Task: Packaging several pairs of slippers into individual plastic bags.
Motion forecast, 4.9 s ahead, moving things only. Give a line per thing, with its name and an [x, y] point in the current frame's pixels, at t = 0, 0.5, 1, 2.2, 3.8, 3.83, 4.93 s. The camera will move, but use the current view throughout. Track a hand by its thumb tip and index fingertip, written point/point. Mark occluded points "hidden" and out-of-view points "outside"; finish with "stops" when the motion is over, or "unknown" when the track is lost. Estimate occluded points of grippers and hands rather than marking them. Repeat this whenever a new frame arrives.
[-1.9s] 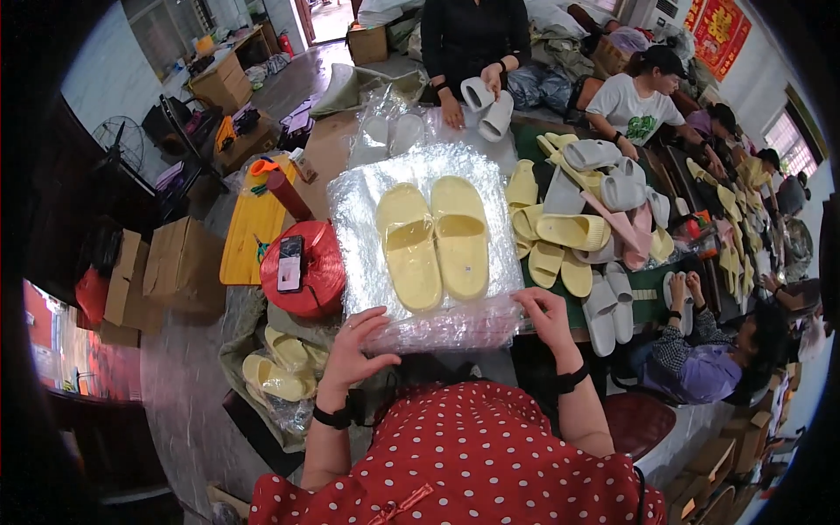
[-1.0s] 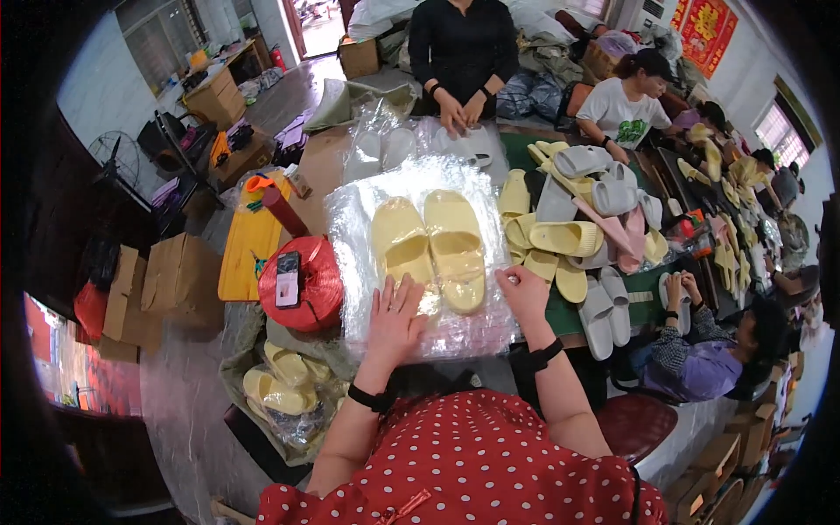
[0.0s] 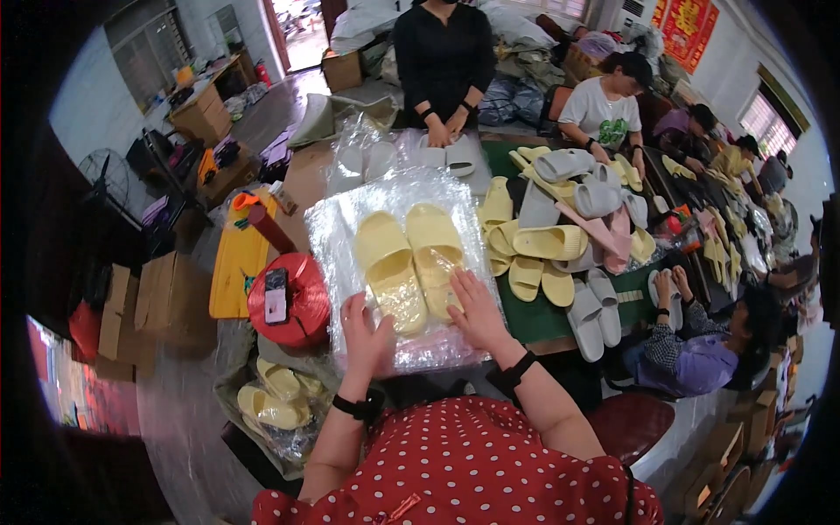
yellow slipper pair in clear bag: [412, 266] [418, 259] [430, 253] [313, 416] [276, 411] stops
pair of yellow slippers: [549, 243] [549, 243] [549, 243] [549, 243] [549, 243] [549, 243] [576, 227]
left hand: [387, 319]/[366, 295] [397, 311]/[382, 290] [408, 327]/[401, 293] [300, 428]/[301, 413] [370, 352]/[362, 329] [382, 348]/[376, 323] [414, 349]/[400, 319]
right hand: [449, 309]/[454, 277] [455, 309]/[466, 272] [466, 302]/[478, 269] [378, 412]/[372, 410] [528, 308]/[524, 304] [537, 307]/[533, 303] [579, 234]/[585, 228]

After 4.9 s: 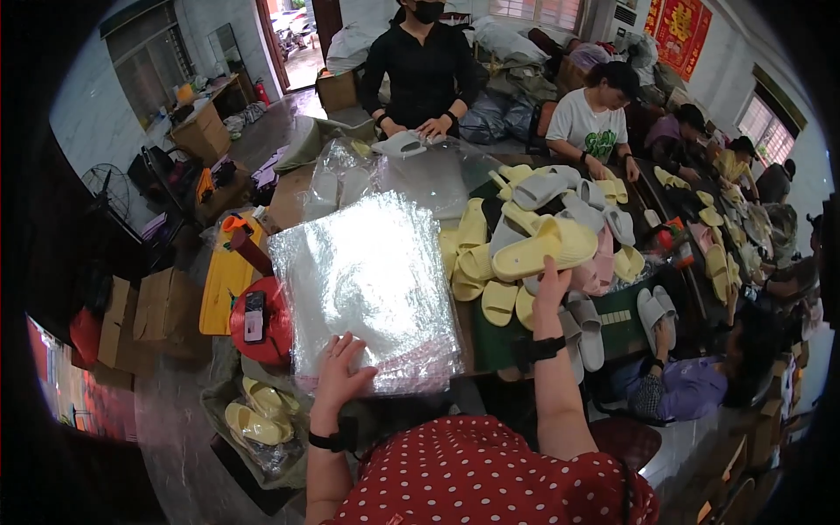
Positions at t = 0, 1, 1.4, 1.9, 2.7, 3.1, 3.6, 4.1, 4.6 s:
pair of yellow slippers: [545, 249] [371, 313] [367, 319] [374, 301] [487, 302] [529, 349] [487, 349] [476, 354] [444, 358]
left hand: [374, 373]/[361, 343] [383, 362]/[374, 339] [385, 364]/[372, 337] [383, 369]/[376, 342] [376, 369]/[366, 340] [377, 346]/[373, 342] [380, 375]/[380, 349] [365, 354]/[371, 347] [369, 365]/[371, 349]
right hand: [549, 257]/[557, 250] [399, 278]/[405, 279] [390, 309]/[405, 274] [371, 297]/[385, 285] [499, 301]/[501, 291] [537, 348]/[539, 330] [492, 349]/[496, 329] [480, 354]/[486, 331] [463, 358]/[466, 341]

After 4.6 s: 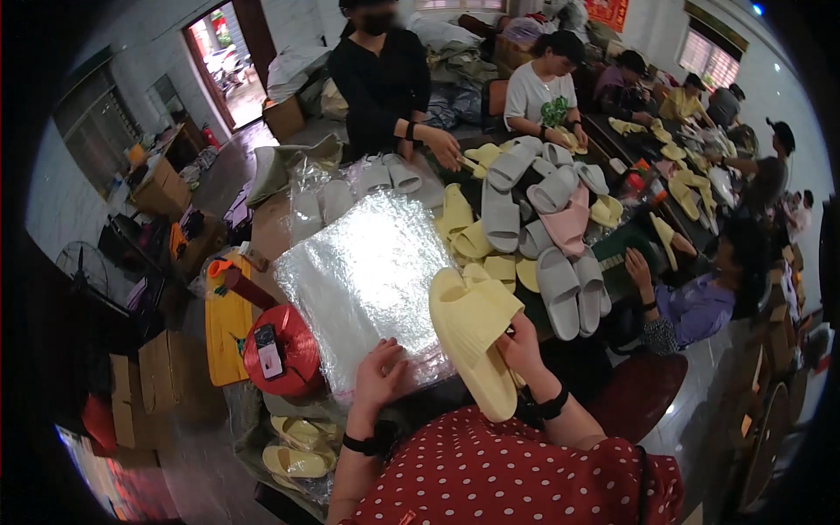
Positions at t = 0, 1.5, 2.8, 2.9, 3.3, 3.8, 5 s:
pair of yellow slippers: [475, 335] [461, 345] [422, 375] [419, 375] [424, 355] [373, 291] [358, 291]
clear plastic bag: [371, 291] [372, 294] [375, 300] [376, 300] [374, 310] [373, 293] [367, 303]
left hand: [403, 364]/[400, 349] [397, 356]/[400, 349] [379, 327]/[390, 316] [378, 324]/[391, 313] [421, 359]/[426, 331] [403, 382]/[420, 355] [389, 404]/[394, 377]
right hand: [493, 329]/[491, 313] [478, 342]/[477, 319] [464, 374]/[454, 346] [463, 373]/[453, 350] [452, 355]/[454, 338] [378, 297]/[391, 277] [394, 332]/[398, 310]

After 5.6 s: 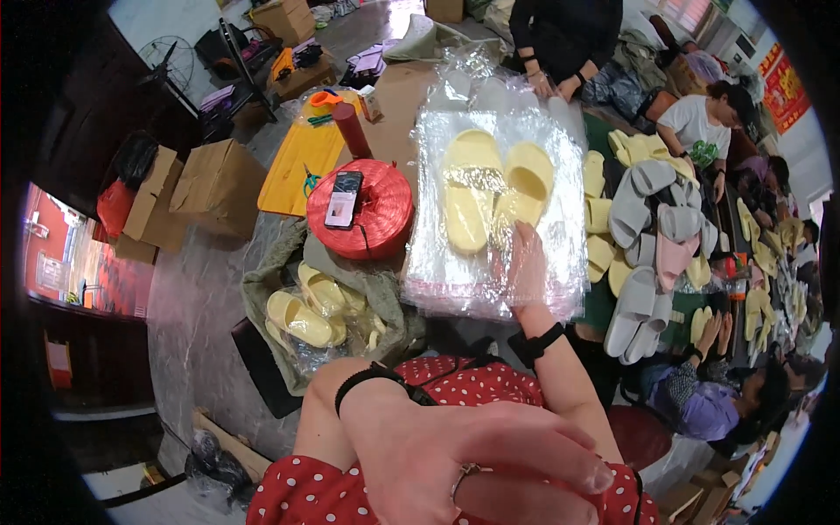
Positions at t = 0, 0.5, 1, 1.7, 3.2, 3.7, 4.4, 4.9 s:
pair of yellow slippers: [496, 190] [514, 187] [502, 195] [500, 195] [506, 203] [500, 203] [503, 199] [505, 196]
left hand: outside/[557, 520] [494, 344]/[491, 252] [424, 265]/[414, 247] [457, 250]/[419, 203] [408, 257]/[416, 249] [465, 255]/[450, 215] [457, 243]/[437, 212] [459, 225]/[434, 194]
right hand: [499, 251]/[513, 227] [521, 329]/[521, 310] [568, 275]/[572, 266] [542, 270]/[547, 255] [575, 271]/[576, 257] [503, 271]/[513, 236] [510, 266]/[514, 239] unknown

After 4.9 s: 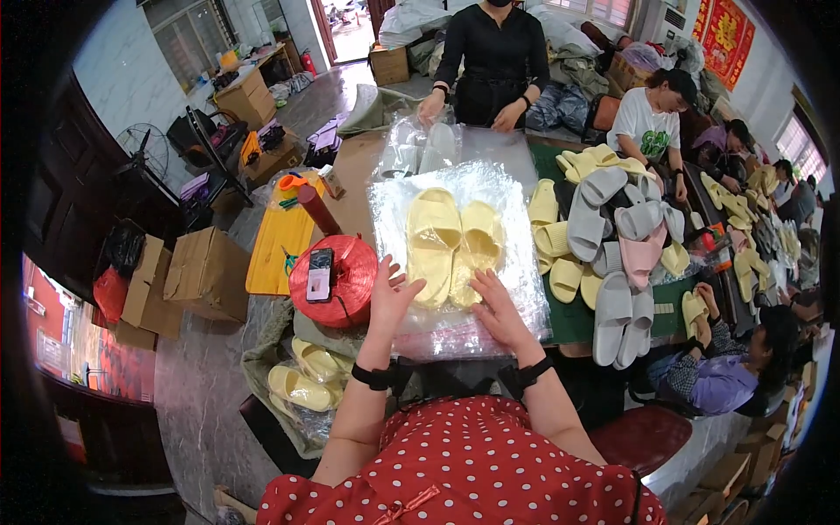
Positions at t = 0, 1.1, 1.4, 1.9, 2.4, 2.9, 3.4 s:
pair of yellow slippers: [454, 247] [473, 240] [478, 243] [285, 322] [317, 394] [359, 388] [390, 389]
clear plastic bag: [454, 247] [473, 238] [478, 243] [285, 322] [317, 394] [359, 388] [390, 389]
left hand: [420, 281]/[394, 258] [435, 296]/[428, 267] [456, 311]/[447, 284] [298, 375]/[282, 362] [304, 421]/[289, 394] [354, 388]/[346, 371] [385, 389]/[368, 374]

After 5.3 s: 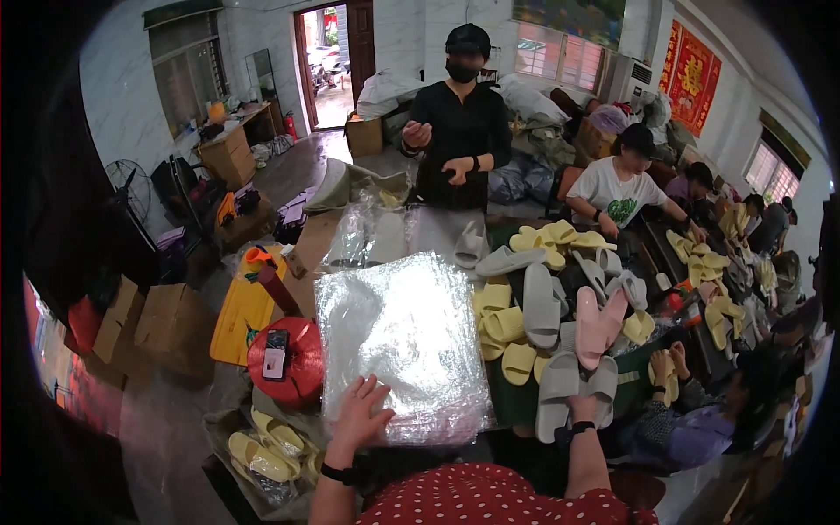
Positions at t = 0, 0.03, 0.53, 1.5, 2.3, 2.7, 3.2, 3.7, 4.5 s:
pair of grey slippers: [575, 394] [567, 389] [568, 397] [405, 364] [405, 368] [406, 368] [398, 373] [386, 382] [407, 366]
right hand: [570, 402]/[582, 395] [570, 399]/[585, 394] [580, 396]/[584, 402] [408, 362]/[425, 349] stops

